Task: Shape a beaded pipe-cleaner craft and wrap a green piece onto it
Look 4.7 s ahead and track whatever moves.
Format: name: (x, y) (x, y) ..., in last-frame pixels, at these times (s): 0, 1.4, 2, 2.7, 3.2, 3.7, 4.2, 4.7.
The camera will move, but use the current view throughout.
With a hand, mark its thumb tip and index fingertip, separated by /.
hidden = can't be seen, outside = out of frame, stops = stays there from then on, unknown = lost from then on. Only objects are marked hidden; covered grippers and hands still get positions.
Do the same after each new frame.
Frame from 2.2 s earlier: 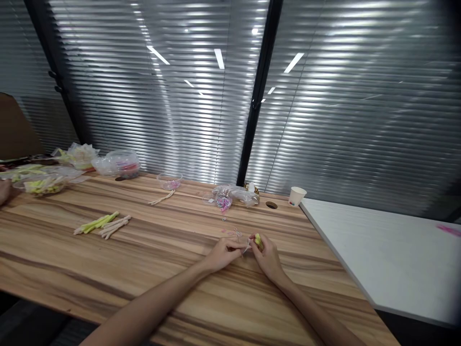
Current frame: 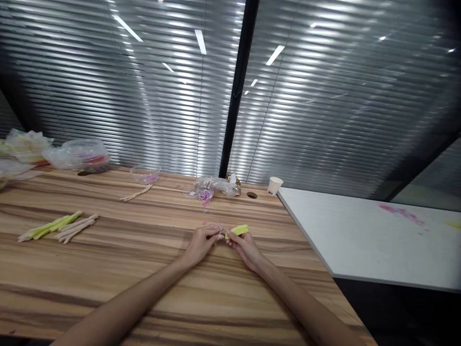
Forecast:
yellow-green pipe cleaner: (238, 231) (232, 234) (227, 236) (227, 241) stops
left hand: (223, 235)/(229, 231) (221, 237)/(226, 239) stops
right hand: (229, 233)/(229, 234) (227, 233)/(226, 235) (226, 237)/(223, 236) (226, 237)/(220, 237) (224, 239)/(221, 239) (224, 239)/(221, 241) stops

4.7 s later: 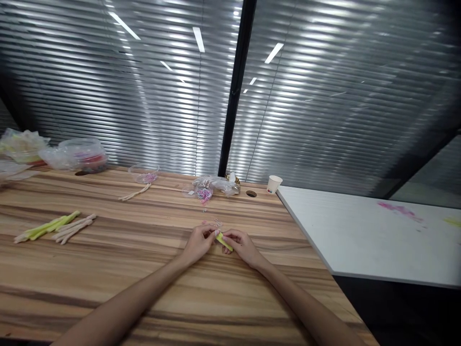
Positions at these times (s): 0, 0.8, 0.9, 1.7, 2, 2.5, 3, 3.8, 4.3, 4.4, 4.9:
yellow-green pipe cleaner: (225, 242) (223, 243) (224, 243) (222, 240) (221, 237) (219, 236) (217, 234) stops

